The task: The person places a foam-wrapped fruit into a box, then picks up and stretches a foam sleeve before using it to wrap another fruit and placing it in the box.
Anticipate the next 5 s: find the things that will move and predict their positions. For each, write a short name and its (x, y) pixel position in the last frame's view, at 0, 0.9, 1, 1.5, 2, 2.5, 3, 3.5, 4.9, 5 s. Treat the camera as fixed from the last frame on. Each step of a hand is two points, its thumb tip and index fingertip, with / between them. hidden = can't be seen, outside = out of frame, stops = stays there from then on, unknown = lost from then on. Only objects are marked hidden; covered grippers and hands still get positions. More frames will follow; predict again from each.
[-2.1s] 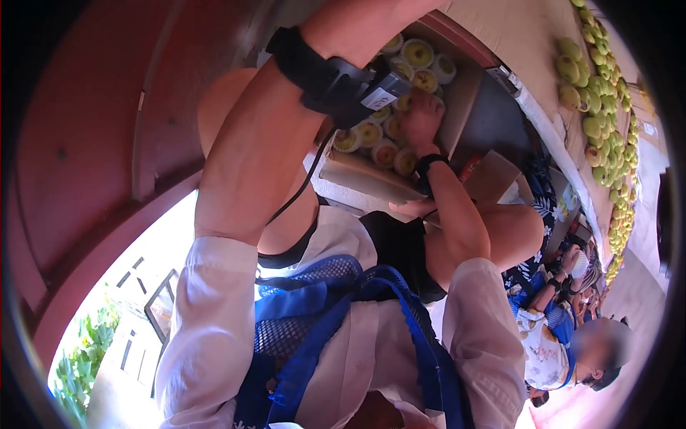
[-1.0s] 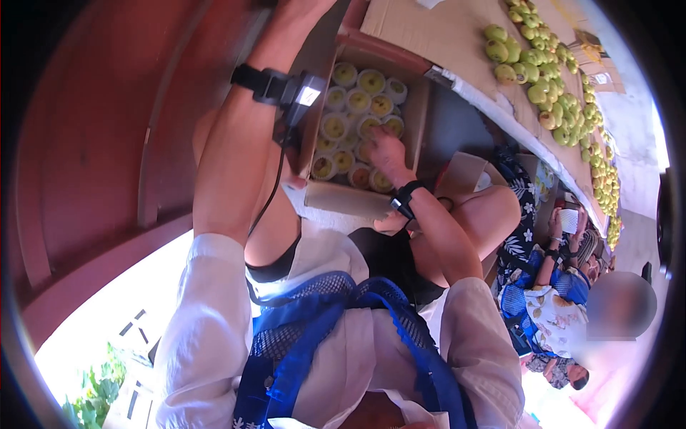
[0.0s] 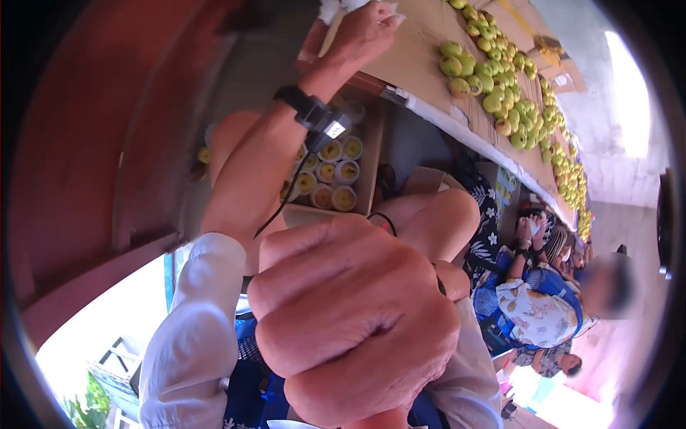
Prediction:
bunch of white foam sleeves: hidden hidden hidden hidden hidden hidden (445, 224) (461, 237) (479, 235) (483, 232)
left hand: (394, 18)/(388, 12) (441, 39)/(425, 27) (461, 46)/(445, 32) outside (406, 7)/(406, 4) (393, 9)/(390, 7) (398, 15)/(395, 12) (395, 8)/(393, 6) outside outside
right hand: (344, 407)/(347, 329) (497, 315)/(465, 297) (522, 287)/(495, 278) (574, 261)/(550, 269) (506, 193)/(496, 193) (440, 219)/(441, 222) (430, 217)/(439, 215) (463, 246)/(465, 238) (485, 251)/(482, 241) (489, 248)/(485, 240)

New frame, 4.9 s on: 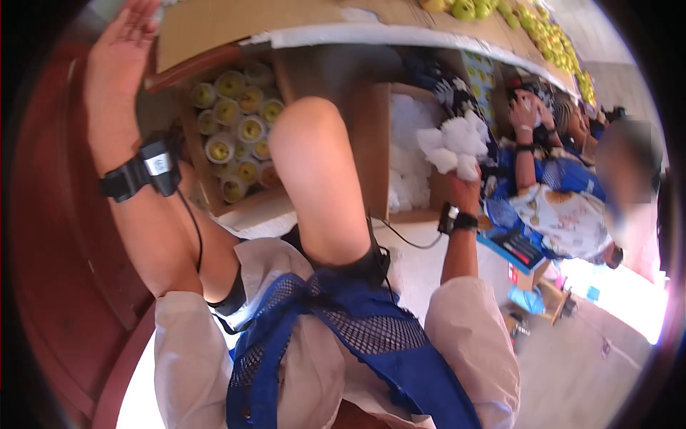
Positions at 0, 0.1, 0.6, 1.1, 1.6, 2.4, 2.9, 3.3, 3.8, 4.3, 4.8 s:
bunch of white foam sleeves: (454, 145) (460, 139) (446, 24) outside outside outside outside stops
left hand: (125, 15)/(137, 4) (119, 19)/(131, 8) (110, 20)/(125, 6) (95, 31)/(107, 17) (82, 44)/(95, 29) (92, 33)/(106, 19) (93, 30)/(108, 16) (115, 16)/(133, 7) (136, 4)/outside (124, 16)/outside (130, 9)/outside
right hand: (477, 157)/(469, 147) (480, 152)/(473, 143) (460, 57)/(459, 47) outside outside outside outside outside outside outside outside

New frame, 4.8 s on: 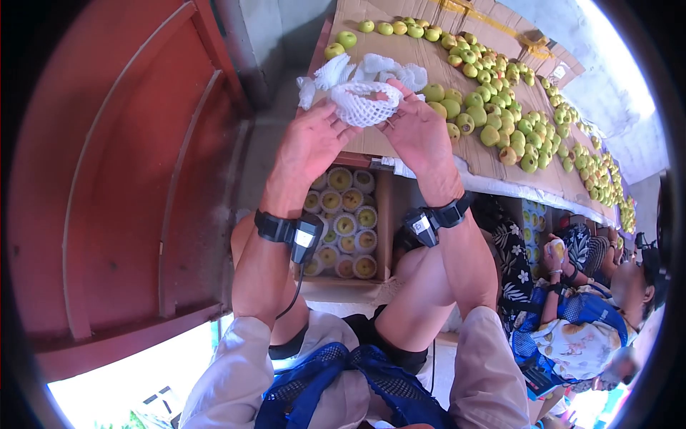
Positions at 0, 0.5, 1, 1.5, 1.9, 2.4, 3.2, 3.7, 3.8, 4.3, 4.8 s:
white foam net sleeve: (364, 103) (359, 106) (352, 105) (359, 110) (363, 107) (346, 107) (376, 126) (392, 124) (396, 119) (368, 113) (365, 124)
left hand: (330, 100)/(344, 92) (330, 97)/(348, 88) (342, 100)/(348, 97) (349, 104)/(350, 102) (345, 104)/(342, 91) (332, 98)/(319, 90) (369, 121)/(359, 91) (380, 147)/(368, 107) (373, 138)/(355, 102) (371, 119)/(364, 100) (368, 129)/(360, 106)
right hand: (404, 99)/(390, 83) (395, 105)/(382, 90) (362, 115)/(374, 104) (375, 110)/(380, 109) (391, 104)/(393, 103) (363, 122)/(381, 90) (384, 113)/(399, 87) (411, 106)/(424, 90) (418, 103)/(430, 90) (395, 108)/(402, 98) (379, 120)/(379, 117)

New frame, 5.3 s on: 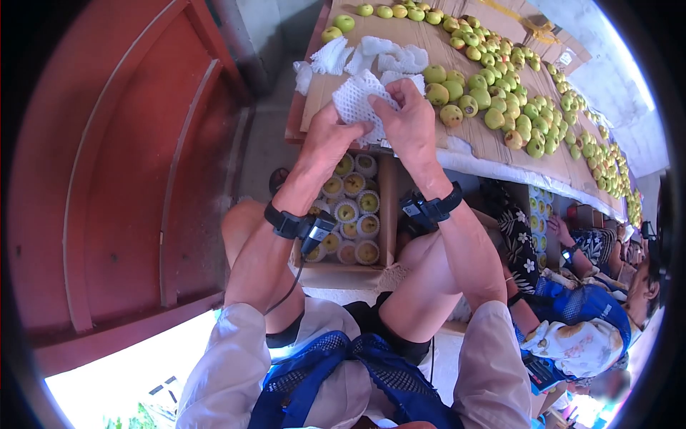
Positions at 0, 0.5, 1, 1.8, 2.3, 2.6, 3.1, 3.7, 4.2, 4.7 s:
white foam net sleeve: (362, 103) (350, 101) (340, 111) (356, 121) (338, 134) (330, 131) (309, 130) (306, 129) (310, 124) (325, 117)
white foam net sleeve: hidden (400, 85) (400, 85) (400, 85) (400, 85) (400, 85) (400, 85) (398, 84) (400, 77) (363, 92)
left hand: (369, 126)/(369, 100) (360, 124)/(367, 101) (335, 89)/(351, 91) (357, 94)/(377, 109) (333, 89)/(348, 111) (321, 82)/(336, 109) (288, 74)/(304, 96) (289, 75)/(304, 96) (330, 92)/(332, 100) (358, 106)/(350, 92)
right hand: (373, 100)/(385, 94) (364, 114)/(364, 100) (362, 130)/(348, 111) (358, 140)/(343, 144) (336, 168)/(334, 170) (328, 165)/(326, 154) (389, 110)/(386, 122) (419, 86)/(429, 84) (426, 79)/(421, 78) (372, 102)/(372, 97)

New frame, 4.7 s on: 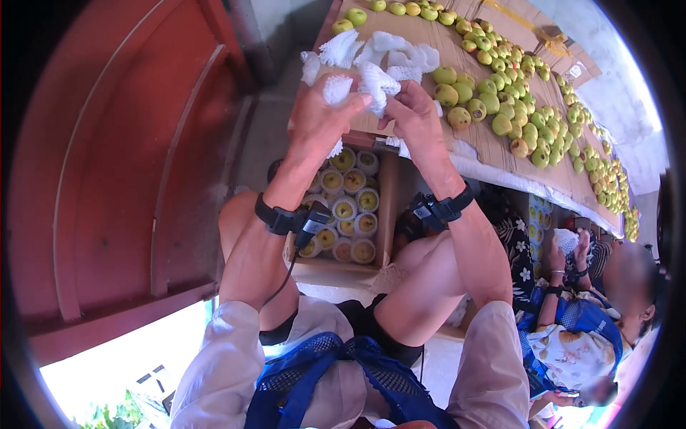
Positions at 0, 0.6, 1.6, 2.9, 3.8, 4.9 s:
white foam net sleeve: (334, 107) (335, 108) (337, 120) (324, 114) (331, 121) (363, 157)
white foam net sleeve: (376, 85) (375, 96) (383, 104) (360, 91) (373, 98) (400, 131)
left hand: (370, 99)/(362, 84) (367, 108)/(359, 90) (368, 106)/(368, 95) (345, 98)/(344, 96) (354, 104)/(350, 101) (373, 163)/(380, 146)
right hand: (385, 96)/(384, 92) (391, 94)/(376, 93) (392, 107)/(389, 99) (378, 105)/(391, 89) (400, 92)/(390, 94) (410, 101)/(396, 106)

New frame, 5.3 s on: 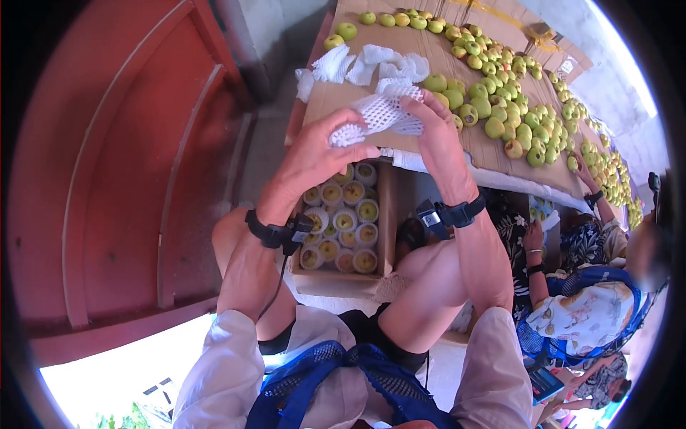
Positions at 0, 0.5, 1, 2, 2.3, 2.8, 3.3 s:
white foam net sleeve: (345, 136) (318, 148) (328, 152) (326, 149) (327, 134) (324, 128) (325, 139)
white foam net sleeve: (387, 112) (366, 127) (375, 146) (368, 134) (362, 124) (352, 106) (354, 97)
left hand: (370, 144)/(363, 129) (351, 126)/(347, 121) (357, 157)/(345, 142) (359, 129)/(350, 119) (356, 120)/(349, 118) (347, 106)/(348, 113) (341, 101)/(341, 98)
right hand: (407, 101)/(401, 97) (388, 120)/(383, 111) (407, 129)/(405, 115) (377, 131)/(376, 124) (367, 119)/(379, 113) (356, 123)/(365, 103) (368, 124)/(367, 100)

